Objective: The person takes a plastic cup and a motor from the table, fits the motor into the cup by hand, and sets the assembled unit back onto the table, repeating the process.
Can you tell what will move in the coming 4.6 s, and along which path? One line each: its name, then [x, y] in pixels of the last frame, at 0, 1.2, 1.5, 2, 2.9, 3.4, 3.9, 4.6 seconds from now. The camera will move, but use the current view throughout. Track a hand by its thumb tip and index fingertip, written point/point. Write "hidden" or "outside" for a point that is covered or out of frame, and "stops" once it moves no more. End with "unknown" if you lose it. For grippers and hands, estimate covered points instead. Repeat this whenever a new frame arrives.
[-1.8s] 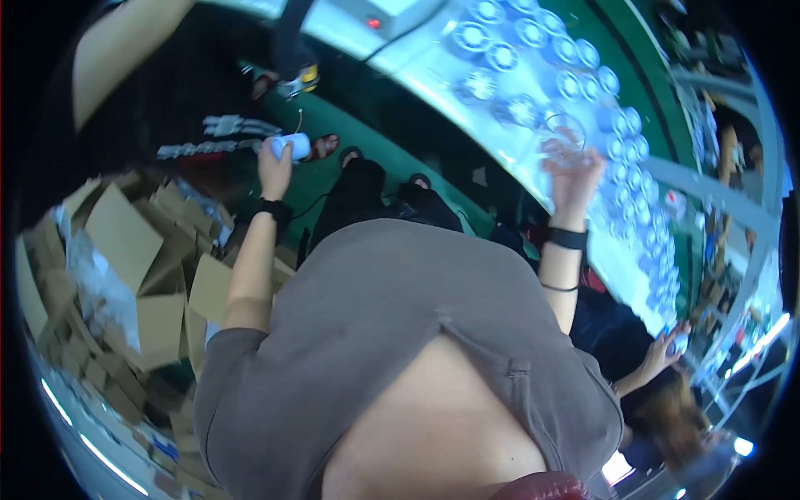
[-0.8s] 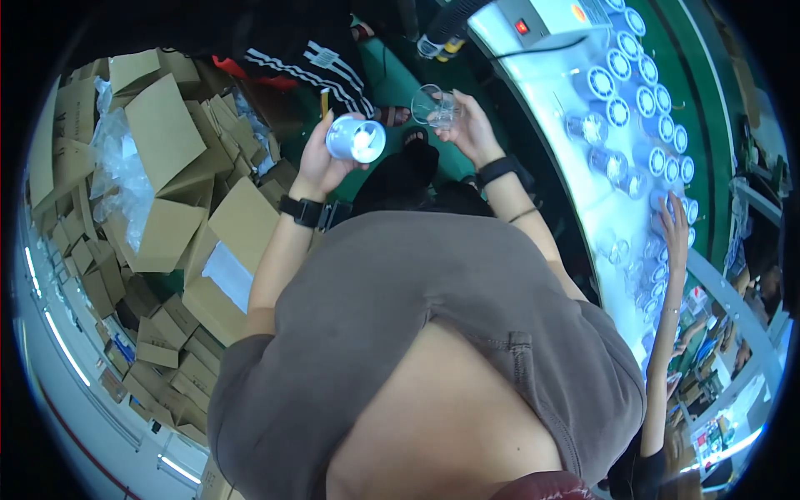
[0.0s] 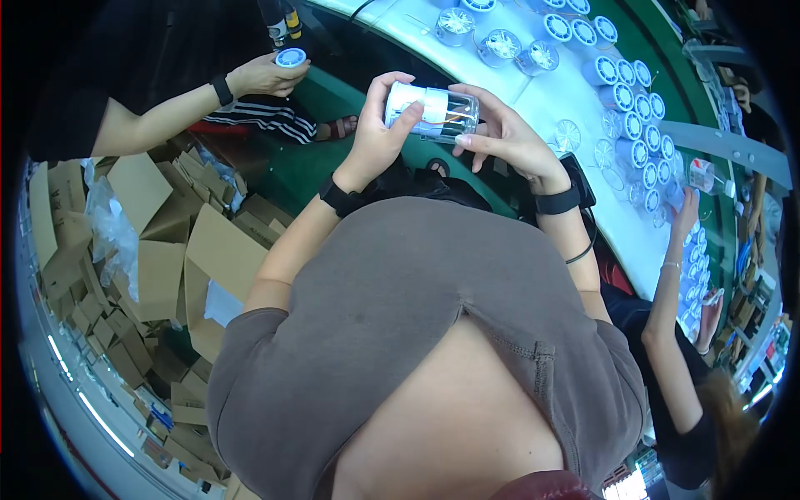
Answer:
white cylindrical motor with wires: [416, 109] [446, 135] [460, 143] [458, 143] [565, 105] [575, 78] stops
clear plastic cup: [450, 116] [454, 136] [467, 144] [464, 144] [567, 105] [576, 78] stops
white cylindrical motor with wires: hidden hidden hidden hidden hidden hidden [617, 92] [631, 81]
left hand: [419, 106]/[411, 81] [407, 115]/[436, 96] [401, 113]/[458, 100] [400, 124]/[455, 98] [428, 74]/[458, 78] [414, 85]/[430, 90] [472, 97]/[484, 104] [492, 85]/[508, 99]
right hand: [464, 126]/[456, 90] [476, 162]/[481, 114] [479, 178]/[498, 120] [474, 178]/[492, 117] [563, 127]/[586, 99] [612, 117]/[624, 109] [604, 92]/[618, 77] [646, 91]/[629, 76]

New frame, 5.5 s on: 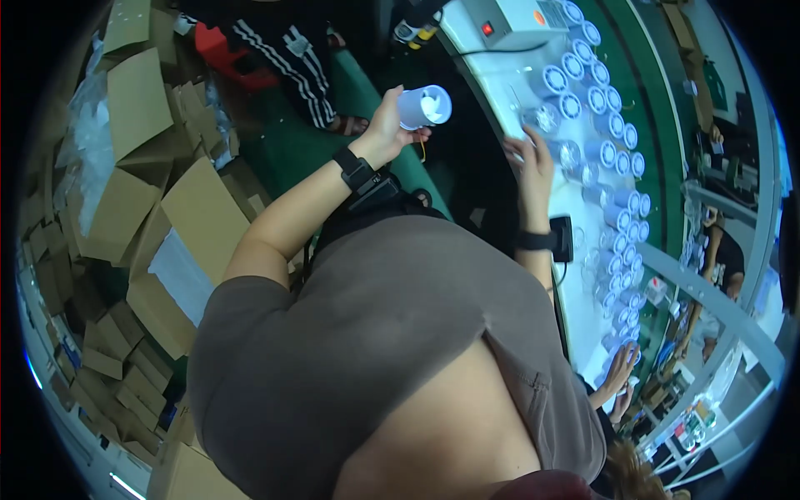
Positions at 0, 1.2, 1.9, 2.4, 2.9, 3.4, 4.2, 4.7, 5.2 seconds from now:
white cylindrical motor with wires: [424, 107] [363, 71] [336, 114] [262, 156] [310, 124] [421, 136] [436, 148] [462, 158] [473, 165]
clear plastic cup: hidden hidden [479, 131] [387, 67] [397, 107] [446, 193] [491, 198] [508, 166] [499, 172]
left hand: [397, 88]/[424, 100] [376, 72]/[366, 48] [317, 105]/[342, 103] [247, 152]/[270, 138] [285, 115]/[308, 111] [415, 119]/[420, 118] [429, 126]/[437, 132] [455, 138]/[456, 135] [462, 131]/[479, 132]
right hand: [526, 139]/[519, 126] [571, 217]/[572, 215] [506, 128]/[479, 124] [401, 60]/[379, 64] [403, 95]/[399, 92] [430, 203]/[444, 166] [494, 206]/[517, 175] [513, 162]/[520, 135] [516, 189]/[515, 143]

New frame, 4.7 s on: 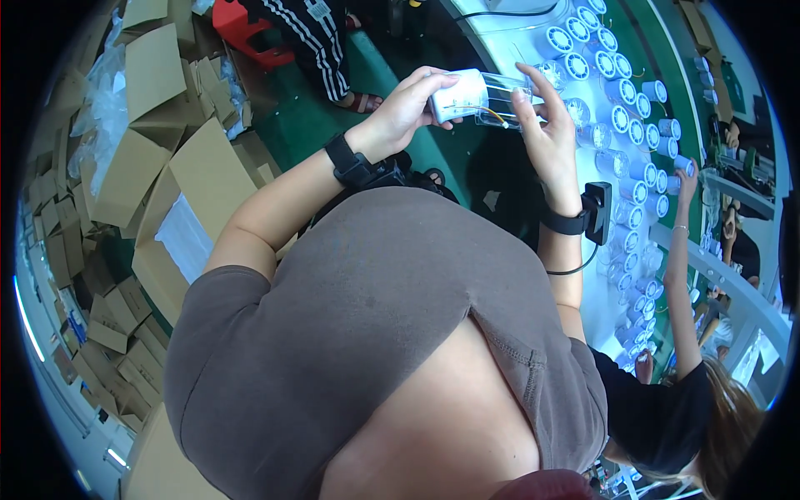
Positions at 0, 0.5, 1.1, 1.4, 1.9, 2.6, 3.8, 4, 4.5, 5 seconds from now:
white cylindrical motor with wires: [459, 96] [469, 101] [490, 111] [492, 110] [491, 118] [596, 176] stops
clear plastic cup: [506, 101] [497, 106] [496, 113] [498, 112] [497, 121] [597, 177] stops
white cylindrical motor with wires: hidden hidden hidden hidden hidden [639, 192] [485, 123] [424, 98] [408, 97] [390, 41]
left hand: [451, 75]/[455, 79] [457, 66]/[477, 73] [479, 59]/[499, 93] [476, 54]/[499, 83] [472, 51]/[506, 74] [495, 90]/[490, 110] [474, 80]/[496, 100] [411, 68]/[436, 81] [395, 77]/[411, 93] [372, 31]/[390, 37]
right hand: [512, 97]/[519, 75] [515, 121]/[513, 80] [506, 134]/[516, 91] [505, 135]/[517, 90] [493, 143]/[518, 100] [624, 190]/[641, 190] [514, 96]/[511, 74] [507, 74]/[497, 66] [527, 118]/[518, 114] [536, 142]/[526, 136]

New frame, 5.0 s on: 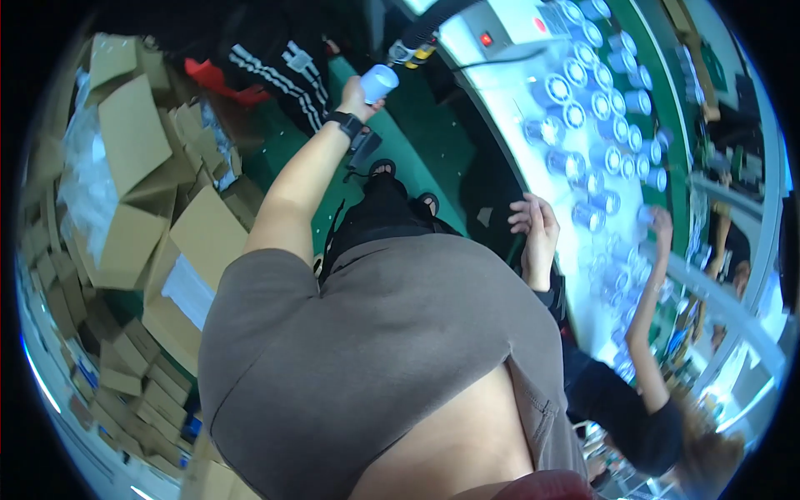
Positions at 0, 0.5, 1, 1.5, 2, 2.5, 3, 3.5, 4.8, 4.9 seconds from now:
white cylindrical motor with wires: [378, 84] [352, 93] [352, 157] [322, 174] [295, 192] [281, 198] [364, 130] [532, 218] [533, 224] [530, 226]
clear plastic cup: hidden hidden [625, 231] [487, 137] [401, 86] [380, 83] [477, 164] [505, 253] [566, 241] [563, 235]
left hand: [358, 75]/[377, 79] [339, 77]/[338, 72] [341, 140]/[359, 148] [303, 165]/[325, 163] [273, 185]/[297, 184] [263, 190]/[285, 185] [344, 98]/[386, 97] [529, 227]/[545, 191] [540, 197]/[537, 201] [538, 203]/[535, 202]
right hand: [536, 202]/[526, 195] [604, 236]/[623, 239] [629, 246]/[630, 226] [514, 123]/[468, 117] [414, 76]/[392, 80] [396, 73]/[372, 81] [506, 171]/[474, 136] [540, 247]/[513, 204] [558, 259]/[590, 235] [561, 258]/[589, 227]

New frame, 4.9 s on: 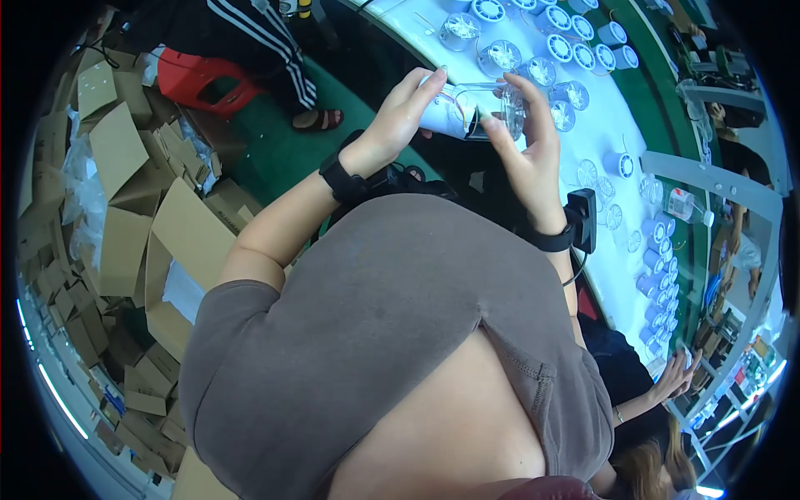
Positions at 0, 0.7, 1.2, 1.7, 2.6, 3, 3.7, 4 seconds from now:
white cylindrical motor with wires: [446, 112] [441, 107] [439, 118] [430, 127] [442, 150] [443, 152] [456, 161] [456, 165]
clear plastic cup: [491, 111] [492, 116] [510, 126] [475, 140] [450, 153] [450, 154] [462, 162] [463, 165]
left hand: [436, 76]/[449, 87] [438, 78]/[448, 87] [431, 94]/[443, 91] [424, 100]/[433, 98] [422, 107]/[448, 113] [412, 113]/[448, 107] [429, 128]/[459, 114] [427, 134]/[459, 117]
right hand: [486, 127]/[510, 81] [495, 133]/[513, 92] [530, 132]/[535, 95] [487, 164]/[517, 110] [474, 154]/[470, 128] [475, 163]/[475, 127] [485, 172]/[487, 133] [483, 176]/[485, 137]

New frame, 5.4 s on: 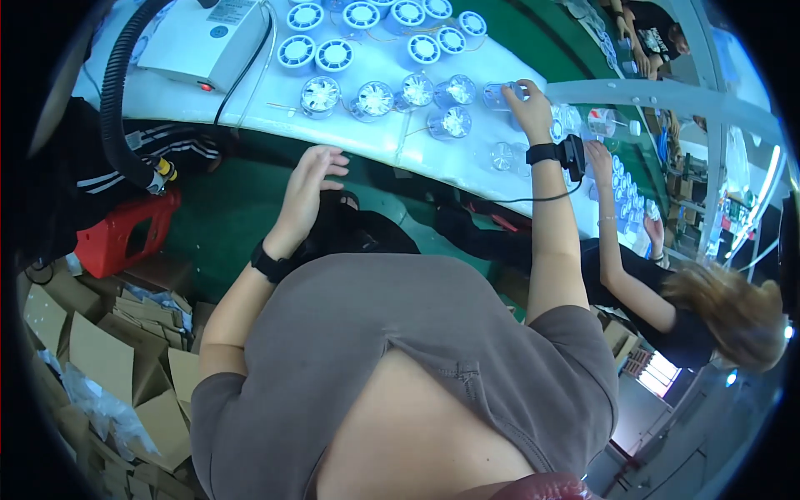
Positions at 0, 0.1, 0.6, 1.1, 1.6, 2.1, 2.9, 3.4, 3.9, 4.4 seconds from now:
white cylindrical motor with wires: [502, 97] [495, 96] [506, 91] [486, 99] stops
clear plastic cup: [505, 97] [497, 96] [508, 91] [488, 100] [485, 93] stops
white cylindrical motor with wires: [527, 120] [527, 120] [527, 120] [527, 120] [528, 118] [478, 173] [201, 174] [191, 198] [206, 233] [224, 281]
clear plastic cup: hidden hidden hidden hidden [524, 156] [524, 156] [524, 156] [524, 156] [547, 134] [237, 187]
left hand: [324, 153]/[341, 149] [315, 159]/[329, 158] [374, 147]/[378, 147] [446, 157]/[446, 155] [475, 167]/[473, 167] [456, 151]/[470, 173] [192, 185]/[199, 169] [183, 189]/[166, 183] [189, 237]/[196, 231] [205, 296]/[214, 285]
right hand: [506, 90]/[521, 82] [497, 94]/[511, 82] [504, 106]/[512, 77] [488, 111]/[494, 82] [525, 123]/[539, 104] [489, 155]/[458, 173] [353, 192]/[348, 191] [520, 169]/[536, 154] [535, 149]/[551, 135] [235, 163]/[228, 185]

